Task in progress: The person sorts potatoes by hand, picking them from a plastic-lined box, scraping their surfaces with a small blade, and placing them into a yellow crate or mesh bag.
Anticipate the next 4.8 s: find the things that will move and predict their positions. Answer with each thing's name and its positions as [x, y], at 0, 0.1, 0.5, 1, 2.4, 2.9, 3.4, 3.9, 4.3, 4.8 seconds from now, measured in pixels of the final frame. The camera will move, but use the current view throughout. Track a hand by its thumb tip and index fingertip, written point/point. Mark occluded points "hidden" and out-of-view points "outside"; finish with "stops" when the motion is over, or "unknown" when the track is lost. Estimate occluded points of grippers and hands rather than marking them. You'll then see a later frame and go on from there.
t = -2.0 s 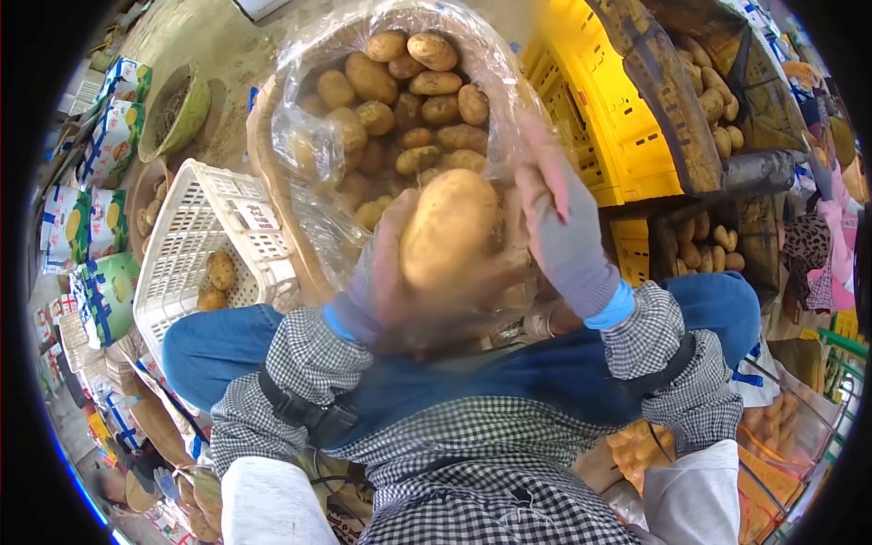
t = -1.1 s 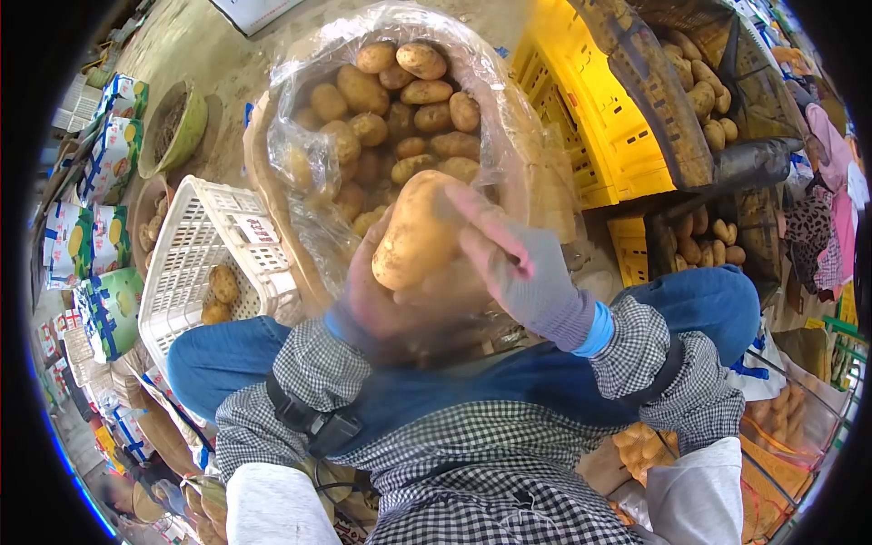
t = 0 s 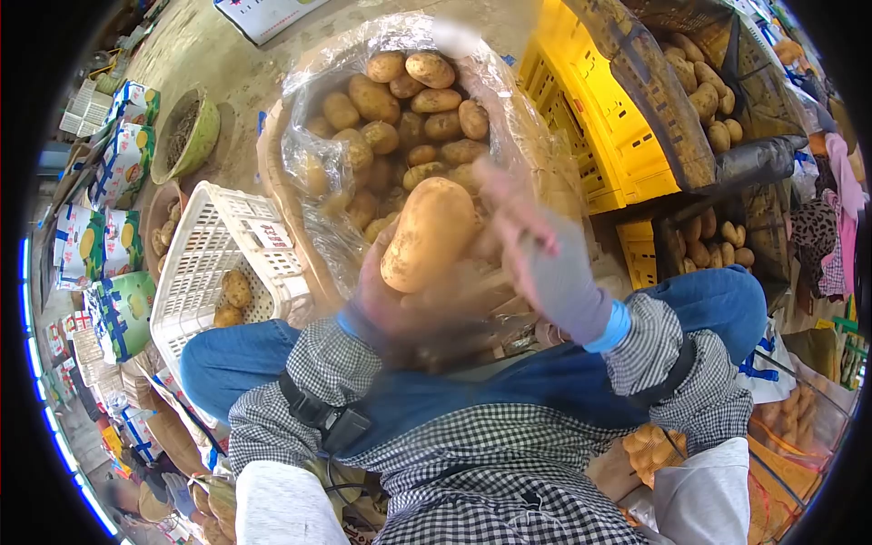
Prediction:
large oblong potato: [428, 234] [434, 230] [488, 217] hidden hidden hidden hidden hidden hidden hidden
oval yellow potato: hidden hidden hidden hidden [426, 215] [455, 224] [444, 219] [440, 226] stops
small blade with green cord: [486, 177] [503, 165] hidden hidden [593, 142] hidden hidden hidden hidden hidden
left hand: [401, 221]/[440, 213] [412, 215]/[445, 199] [403, 217]/[405, 188] [392, 222]/[389, 188] [423, 230]/[419, 188] [457, 266]/[439, 186] [414, 226]/[427, 182] [437, 247]/[410, 181] [432, 259]/[418, 186] [429, 241]/[430, 193]
right hand: [495, 232]/[475, 189] [504, 209]/[496, 185] [497, 217]/[472, 193] unknown

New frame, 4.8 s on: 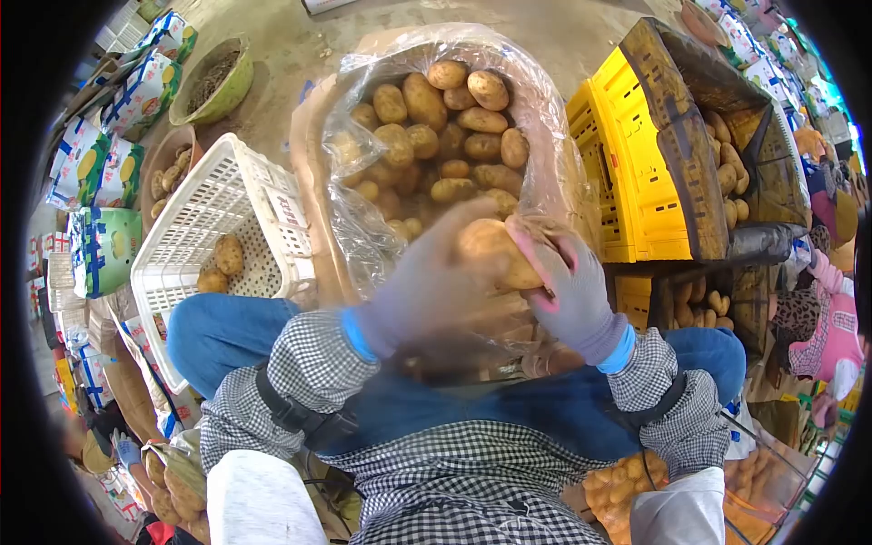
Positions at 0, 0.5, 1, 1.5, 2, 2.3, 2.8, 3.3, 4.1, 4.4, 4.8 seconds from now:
oval yellow potato: [501, 253] [502, 251] [501, 247] [504, 246] [523, 249] [744, 172] hidden hidden hidden hidden hidden
small speckled potato: hidden hidden hidden hidden hidden hidden hidden [477, 219] [502, 239] [500, 240] [516, 248]
small blade with green cord: hidden hidden hidden hidden hidden hidden [727, 213] [645, 193] hidden hidden hidden
left hand: [502, 262]/[500, 215] [504, 262]/[496, 207] [483, 234]/[481, 199] [483, 237]/[489, 200] [469, 228]/[487, 216] [448, 258]/[445, 240] [390, 214]/[395, 202] [480, 213]/[485, 208] [515, 276]/[503, 224] [531, 288]/[524, 233] [520, 273]/[509, 207]
right hand: [521, 295]/[514, 226] [504, 295]/[518, 217] [547, 242]/[509, 226] [530, 278]/[514, 224] [563, 236]/[519, 240] [762, 196]/[730, 155] [749, 215]/[710, 181] [634, 228]/[615, 201] [523, 257]/[509, 227] [521, 257]/[518, 220] [532, 265]/[520, 219]

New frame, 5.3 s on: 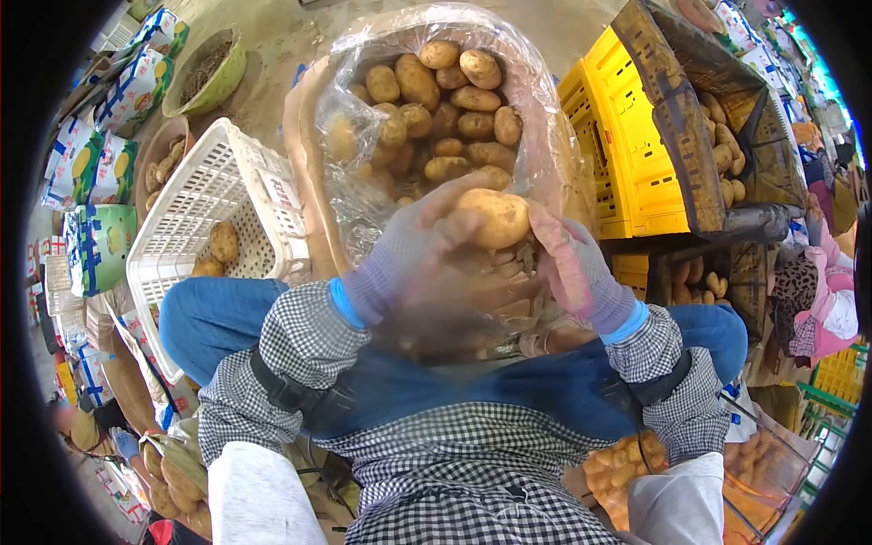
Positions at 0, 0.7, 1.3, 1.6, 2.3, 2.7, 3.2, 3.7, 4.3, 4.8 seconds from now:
small speckled potato: [490, 218] [482, 209] [480, 206] [503, 194] [508, 212] [725, 198] hidden hidden hidden hidden
slender yellow potato: [447, 168] [447, 168] [447, 168] [447, 168] [447, 168] [447, 168] [447, 168] [447, 168] [463, 161] [485, 154]
small blade with green cord: hidden [521, 191] hidden hidden hidden hidden [745, 295] [753, 253] [738, 242] [649, 171]
left hand: [492, 220]/[481, 179] [498, 237]/[473, 191] [497, 226]/[480, 180] [497, 215]/[482, 158] [496, 240]/[479, 164] [437, 161]/[427, 131] [440, 261]/[442, 251] [421, 270]/[441, 248] [460, 163]/[454, 163] [489, 166]/[492, 142]
right hand: [541, 214]/[499, 205] [523, 236]/[518, 181] [548, 197]/[532, 178] [527, 201]/[516, 166] [511, 258]/[514, 178] [735, 245]/[719, 208] [758, 289]/[754, 275] [767, 259]/[754, 229] [754, 252]/[738, 225] [637, 199]/[630, 168]

